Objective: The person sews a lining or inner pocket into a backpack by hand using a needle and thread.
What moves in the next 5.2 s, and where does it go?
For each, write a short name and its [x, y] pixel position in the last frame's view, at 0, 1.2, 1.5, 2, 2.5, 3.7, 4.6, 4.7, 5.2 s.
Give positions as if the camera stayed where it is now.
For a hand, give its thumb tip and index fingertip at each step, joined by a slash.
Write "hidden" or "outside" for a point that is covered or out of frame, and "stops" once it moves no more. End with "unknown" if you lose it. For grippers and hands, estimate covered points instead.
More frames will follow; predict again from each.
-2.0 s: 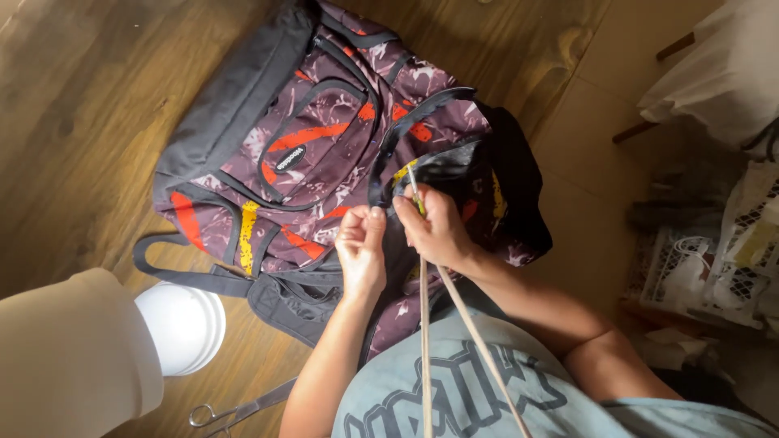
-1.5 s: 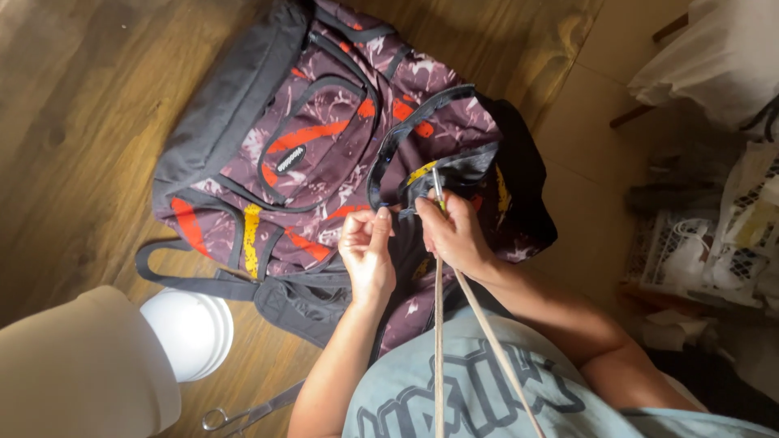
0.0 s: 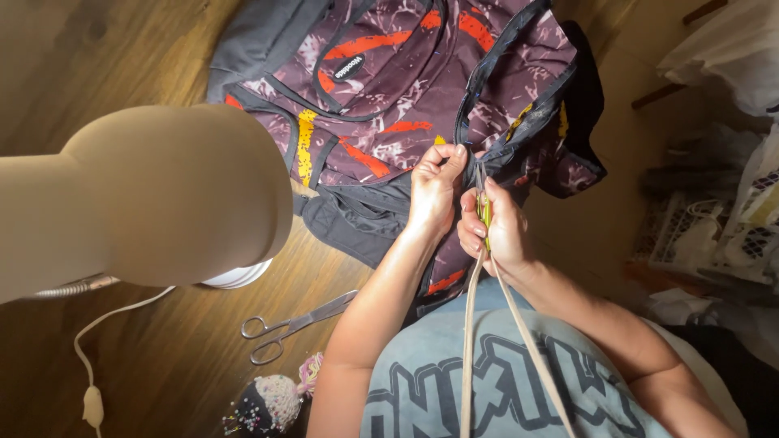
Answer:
yellow-green thread snips: [484, 207] [484, 205] [482, 201] [514, 181] [514, 164] [484, 211] stops
left hand: [466, 143]/[467, 149] [456, 148]/[459, 152] [460, 144]/[463, 149] [457, 149]/[455, 151] [467, 168]/[460, 174] [460, 151]/[460, 168] stops
right hand: [490, 178]/[465, 206] [488, 177]/[467, 204] [484, 173]/[464, 200] [496, 169]/[490, 182] [488, 156]/[499, 159] [491, 182]/[467, 206] stops

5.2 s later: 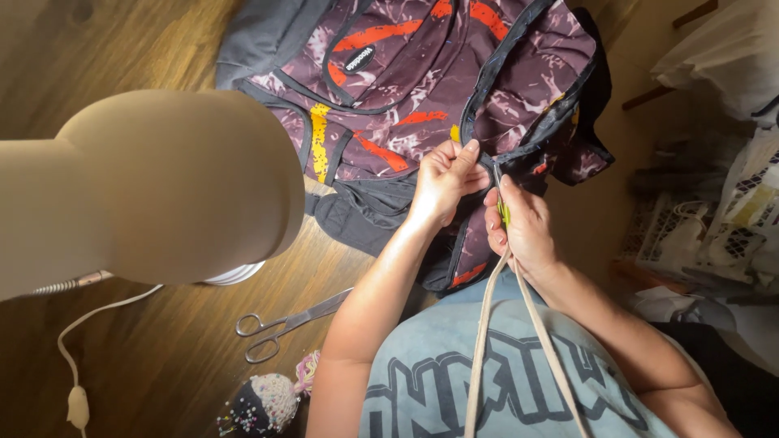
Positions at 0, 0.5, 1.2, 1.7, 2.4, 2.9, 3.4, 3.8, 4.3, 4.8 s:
yellow-green thread snips: [503, 207] [502, 206] [504, 206] [503, 204] [505, 204] [504, 208] [504, 207] [501, 204] [509, 184] [533, 188]
left hand: [473, 141]/[472, 160] [472, 142]/[473, 160] [471, 141]/[471, 159] [472, 141]/[472, 160] [471, 141]/[471, 160] [469, 140]/[469, 159] [469, 141]/[470, 159] [471, 141]/[471, 159] [470, 143]/[469, 161] [463, 163]/[465, 175]
right hand: [505, 177]/[485, 199] [500, 176]/[487, 197] [505, 177]/[487, 200] [505, 173]/[487, 197] [506, 175]/[488, 198] [504, 179]/[486, 202] [504, 176]/[487, 201] [505, 173]/[488, 196] [485, 185]/[500, 158] [507, 177]/[508, 164]

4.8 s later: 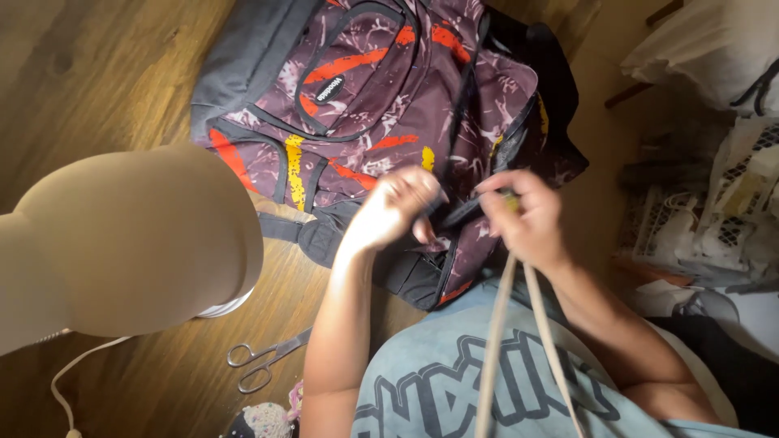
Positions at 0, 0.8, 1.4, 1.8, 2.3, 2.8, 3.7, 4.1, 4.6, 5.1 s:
purple patterned backpack: [392, 129] [400, 116] [398, 126] [407, 119] [407, 123] [403, 125] [413, 142] [419, 136] [426, 150] [425, 144]
yellow-green thread snips: [509, 202] [530, 156] [519, 137] [540, 143] [489, 164] [472, 159] [487, 165] [507, 240] [462, 257] [461, 258]
left hand: [438, 184]/[441, 195] [296, 174]/[306, 185] [441, 218]/[414, 194] [430, 211]/[413, 187] [419, 189]/[397, 210] [455, 204]/[456, 207] [461, 201]/[470, 194] [429, 197]/[408, 182] [421, 205]/[401, 196] [420, 206]/[402, 203]
right hand: [483, 193]/[483, 180] [500, 155]/[487, 154] [498, 157]/[497, 156] [507, 154]/[495, 146] [462, 182]/[458, 181] [449, 175]/[446, 179] [449, 174]/[440, 174] [501, 200]/[473, 246] [454, 215]/[445, 252] [458, 216]/[445, 251]

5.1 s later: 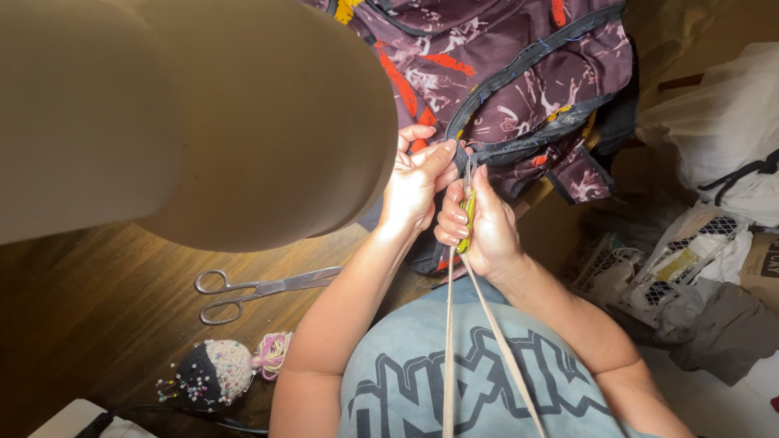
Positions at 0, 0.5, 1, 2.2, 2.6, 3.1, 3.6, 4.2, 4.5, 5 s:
purple patterned backpack: [487, 80] [480, 75] stops
yellow-green thread snips: [467, 212] [466, 209] [481, 209] [475, 211] [465, 202] [466, 194] [460, 201] [486, 198] [492, 179] [465, 211]
left hand: [449, 144]/[430, 135] [448, 146]/[428, 139] [444, 139]/[422, 134] [448, 138]/[436, 133] [449, 141]/[434, 136] [446, 142]/[429, 135] [439, 139]/[422, 137] [435, 139]/[426, 129] [435, 138]/[422, 127] [432, 128]/[436, 141]
right hand: [484, 169]/[454, 198] [479, 164]/[459, 198] [505, 168]/[464, 194] [492, 176]/[443, 192] [479, 163]/[442, 186] [478, 154]/[453, 181] [468, 163]/[438, 189] [491, 162]/[465, 174] [469, 144]/[459, 159] [473, 178]/[434, 185]

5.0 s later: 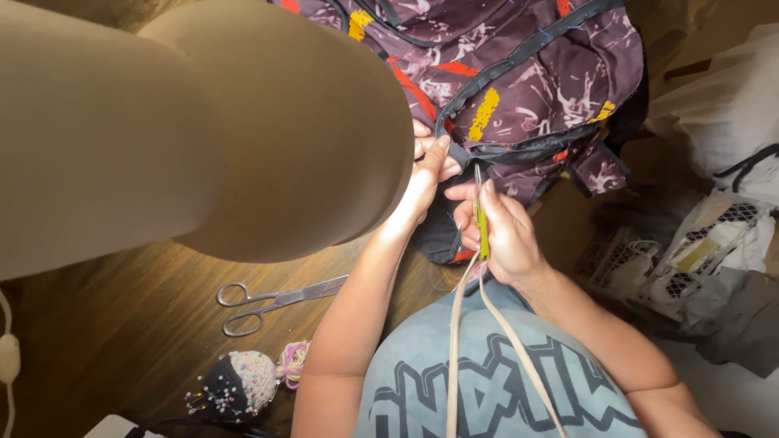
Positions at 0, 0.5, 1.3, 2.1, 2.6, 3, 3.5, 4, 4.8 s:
purple patterned backpack: [484, 79] [484, 82] [484, 81] [484, 79] [484, 78] [484, 79] [483, 78] [484, 79] [467, 72]
yellow-green thread snips: [482, 215] [474, 212] [471, 212] [472, 213] [469, 209] [468, 207] [470, 212] [470, 213] [481, 175]
left hand: [443, 136]/[448, 148] [439, 139]/[444, 150] [469, 140]/[465, 146] [461, 140]/[458, 146] [464, 142]/[462, 149] [466, 149]/[463, 160] [455, 140]/[453, 151] [455, 139]/[456, 155] [445, 162]/[450, 140]
right hand: [488, 183]/[449, 192] [479, 177]/[443, 193] [480, 177]/[444, 189] [481, 176]/[444, 190] [479, 174]/[443, 188] [476, 168]/[450, 188] [478, 173]/[444, 192] [476, 176]/[443, 195] [463, 167]/[462, 166]

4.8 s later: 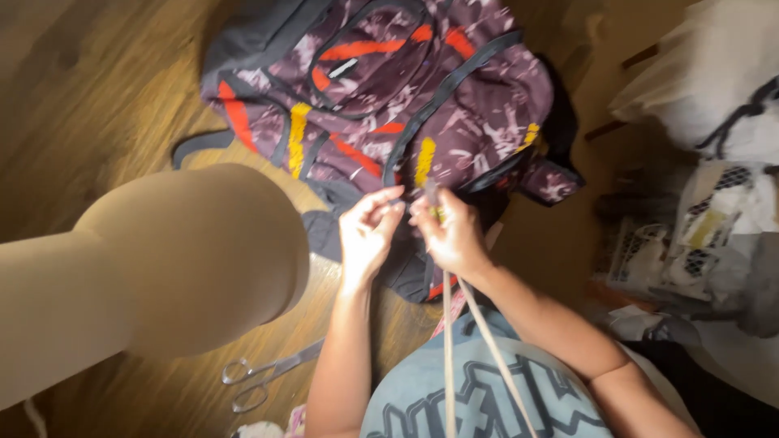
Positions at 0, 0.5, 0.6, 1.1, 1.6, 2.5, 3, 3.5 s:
purple patterned backpack: [399, 128] [412, 137] [416, 142] [417, 134] [412, 132] stops
yellow-green thread snips: [437, 212] [451, 224] [443, 253] [418, 249] [414, 249] [416, 244] stops
left hand: [401, 207]/[399, 188] [394, 198]/[384, 192] [393, 196]/[382, 191] [395, 190]/[380, 183] stops
right hand: [418, 208]/[418, 207] [435, 215]/[427, 210] [460, 225]/[418, 256] [425, 217]/[395, 231] [420, 213]/[393, 228] [425, 209]/[397, 223] stops

